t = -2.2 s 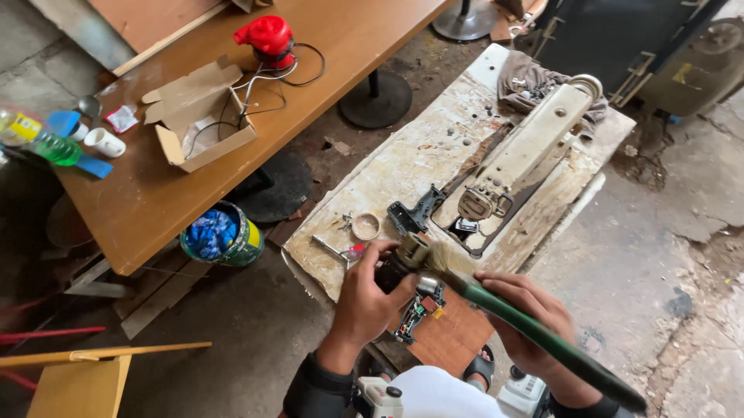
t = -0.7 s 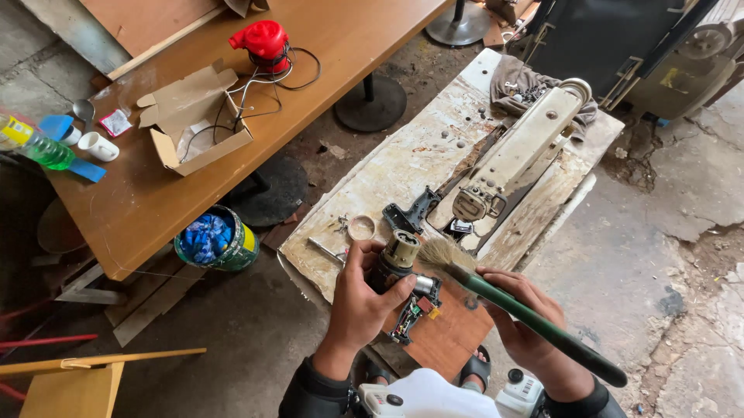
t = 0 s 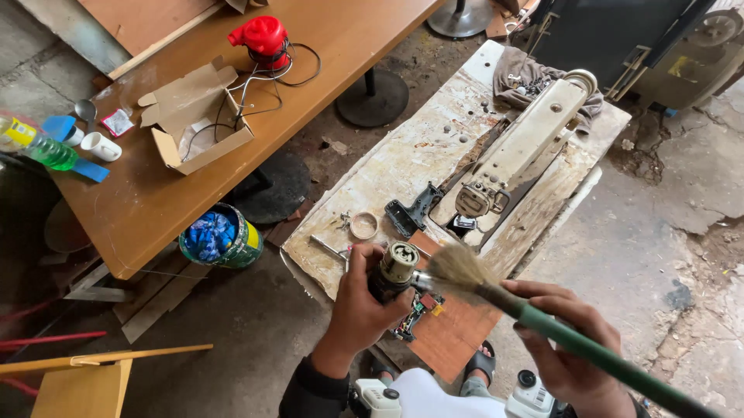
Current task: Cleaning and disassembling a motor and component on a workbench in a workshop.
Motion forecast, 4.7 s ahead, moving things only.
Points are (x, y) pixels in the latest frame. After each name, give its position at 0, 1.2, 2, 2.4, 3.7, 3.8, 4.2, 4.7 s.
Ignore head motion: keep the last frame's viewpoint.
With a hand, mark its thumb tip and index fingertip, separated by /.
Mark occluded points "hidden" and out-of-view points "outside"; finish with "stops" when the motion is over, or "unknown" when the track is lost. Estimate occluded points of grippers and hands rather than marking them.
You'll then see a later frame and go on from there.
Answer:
green-handled paintbrush: (552, 329) (478, 367) (536, 307) (494, 297) (495, 303) (495, 297) (517, 313) (525, 297)
cylindrical drill gearbox with chuck: (395, 269) (412, 306) (394, 260) (387, 260) (390, 273) (389, 267) stops
left hand: (411, 292)/(387, 256) (432, 328)/(404, 280) (418, 278)/(391, 256) (412, 274)/(395, 254) (415, 288)/(399, 259) (410, 284)/(393, 260) (408, 277)/(407, 256) (392, 263)/(401, 255)
right hand: (520, 320)/(533, 300) (477, 405)/(462, 357) (505, 309)/(509, 290) (474, 295)/(474, 272) (471, 302)/(471, 276) (478, 303)/(476, 278) (487, 310)/(491, 284) (495, 301)/(501, 274)

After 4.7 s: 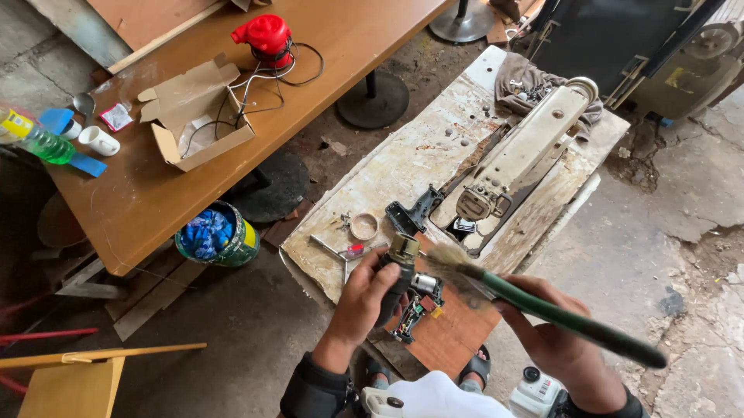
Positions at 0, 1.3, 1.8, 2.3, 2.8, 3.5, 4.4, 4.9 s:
green-handled paintbrush: (529, 303) (504, 320) (511, 328) (528, 301) (575, 313) (564, 329) (551, 300) (530, 295)
cylindrical drill gearbox with chuck: (398, 267) (393, 267) (393, 268) (397, 266) (401, 290) (408, 301) (409, 305) (394, 294)
left hand: (397, 267)/(406, 259) (418, 287)/(396, 252) (413, 284)/(402, 249) (417, 292)/(397, 257) (416, 306)/(399, 270) (422, 319)/(406, 278) (417, 321)/(407, 284) (405, 311)/(390, 278)
right hand: (499, 306)/(505, 280) (480, 315)/(479, 289) (484, 318)/(487, 291) (499, 300)/(502, 273) (545, 320)/(576, 290) (540, 339)/(558, 314) (516, 304)/(526, 279) (509, 308)/(516, 283)

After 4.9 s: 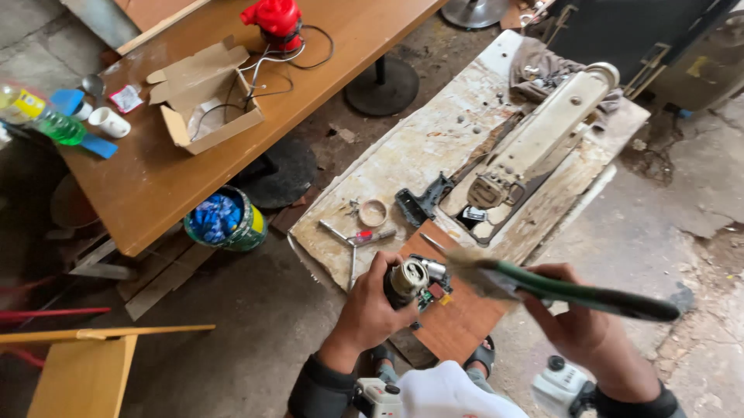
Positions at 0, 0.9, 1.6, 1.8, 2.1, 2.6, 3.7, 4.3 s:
green-handled paintbrush: (546, 287) (524, 304) (469, 305) (428, 300) (404, 282) (461, 292) (455, 286) (446, 285)
cylindrical drill gearbox with chuck: (406, 282) (361, 291) (363, 281) (366, 288) (366, 289) (359, 263) (371, 247) (368, 244)
left hand: (417, 300)/(402, 266) (369, 305)/(369, 288) (369, 292)/(355, 267) (374, 298)/(360, 271) (378, 296)/(359, 272) (359, 266)/(371, 265) (372, 249)/(386, 236) (374, 262)/(376, 241)
right hand: (524, 299)/(532, 274) (510, 314)/(517, 292) (447, 314)/(453, 292) (410, 310)/(415, 288) (386, 286)/(390, 264) (443, 296)/(445, 273) (445, 289)/(447, 267) (435, 290)/(439, 264)

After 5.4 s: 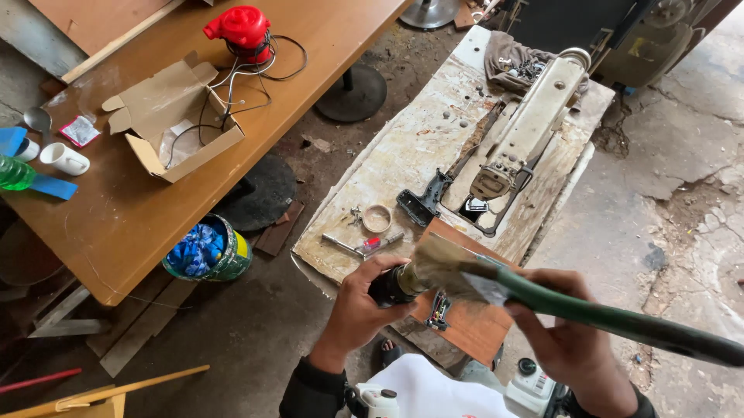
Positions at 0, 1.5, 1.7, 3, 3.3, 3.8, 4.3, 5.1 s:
green-handled paintbrush: (546, 300) (542, 225) (512, 219) (514, 213) stops
cylindrical drill gearbox with chuck: (395, 284) (317, 386) (322, 411) (452, 345) (467, 340) (475, 343) (459, 354) (500, 326)
flat metal washer: (491, 285) (491, 285) (491, 285) (491, 285) (491, 285) (497, 282) (503, 279) (582, 295)
left hand: (416, 306)/(408, 263) (337, 396)/(311, 370) outside/(319, 400) (470, 345)/(446, 330) (481, 343)/(459, 325) (487, 348)/(467, 325) (475, 357)/(455, 340) (513, 340)/(498, 310)
right hand: (513, 308)/(528, 280) (543, 231)/(541, 226) (515, 228)/(513, 230) (498, 298)/(486, 281) (494, 297)/(494, 289) (488, 297)/(487, 292) (496, 291)/(503, 281) (546, 311)/(535, 300)

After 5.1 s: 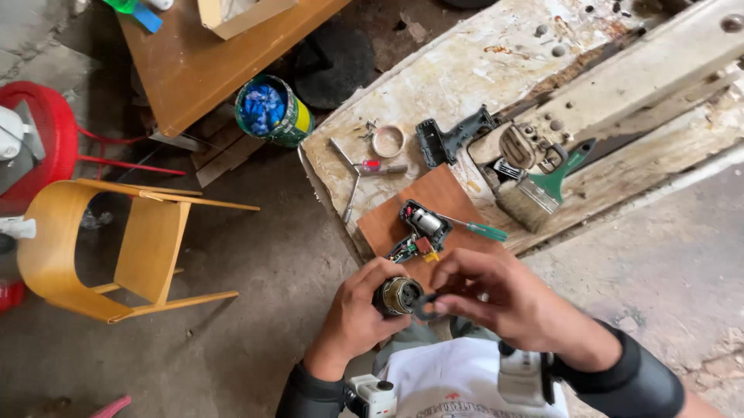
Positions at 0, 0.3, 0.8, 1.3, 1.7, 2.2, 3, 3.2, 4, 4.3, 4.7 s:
cylindrical drill gearbox with chuck: (398, 296) (406, 297) (411, 297) (417, 300) (418, 298) (414, 294) (405, 295) (408, 296) (466, 250) (510, 254) (501, 285)
open drill body with motor and wiring: (420, 236) (420, 236) (420, 236) (420, 236) (420, 236) (420, 236) (420, 236) (420, 236) (420, 236) (424, 238) (429, 249)
flat metal washer: (424, 308) (420, 297) (424, 299) (430, 304) (431, 302) (424, 299) (415, 300) (418, 300) (486, 263) (544, 274) (519, 285)
left hand: (406, 314)/(402, 282) (431, 314)/(416, 277) (437, 313)/(424, 273) (434, 312)/(426, 273) (438, 311)/(427, 268) (440, 310)/(426, 268) (423, 310)/(417, 270) (427, 308)/(419, 271) (473, 278)/(462, 198) (414, 234)/(419, 200) (422, 235)/(436, 206)
right hand: (441, 305)/(438, 289) (429, 297)/(431, 285) (431, 300)/(433, 282) (429, 308)/(432, 285) (430, 303)/(436, 284) (428, 299)/(432, 278) (454, 296)/(449, 290) (451, 306)/(445, 296) (447, 281)/(457, 231) (491, 273)/(507, 236) (492, 289)/(508, 262)

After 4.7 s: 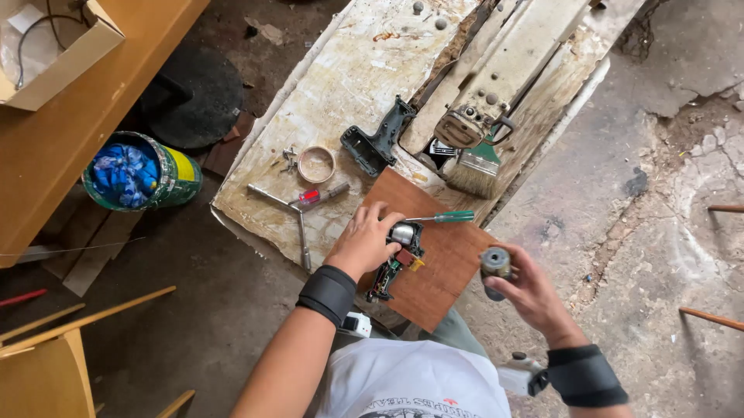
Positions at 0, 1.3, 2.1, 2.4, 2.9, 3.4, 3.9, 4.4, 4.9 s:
cylindrical drill gearbox with chuck: (495, 272) (456, 273) (455, 278) (454, 278) (459, 281) (460, 283) (456, 282) (459, 285) (462, 291)
open drill body with motor and wiring: (399, 254) (400, 270) (405, 279) (406, 280) (407, 282) stops
flat metal washer: (495, 258) (442, 265) hidden hidden hidden hidden hidden hidden hidden
left hand: (397, 248)/(400, 215) (395, 266)/(402, 240) (400, 276)/(407, 251) (402, 276)/(407, 256) (402, 278)/(409, 256) (402, 278)/(413, 253) (401, 279)/(411, 254) (415, 290)/(412, 259) (402, 293)/(416, 259)
right hand: (490, 279)/(492, 246) (447, 294)/(448, 262) (448, 301)/(446, 263) (445, 301)/(446, 258) (448, 304)/(455, 268) (450, 304)/(456, 268) (448, 300)/(454, 268) (454, 304)/(458, 271) (455, 312)/(458, 276)

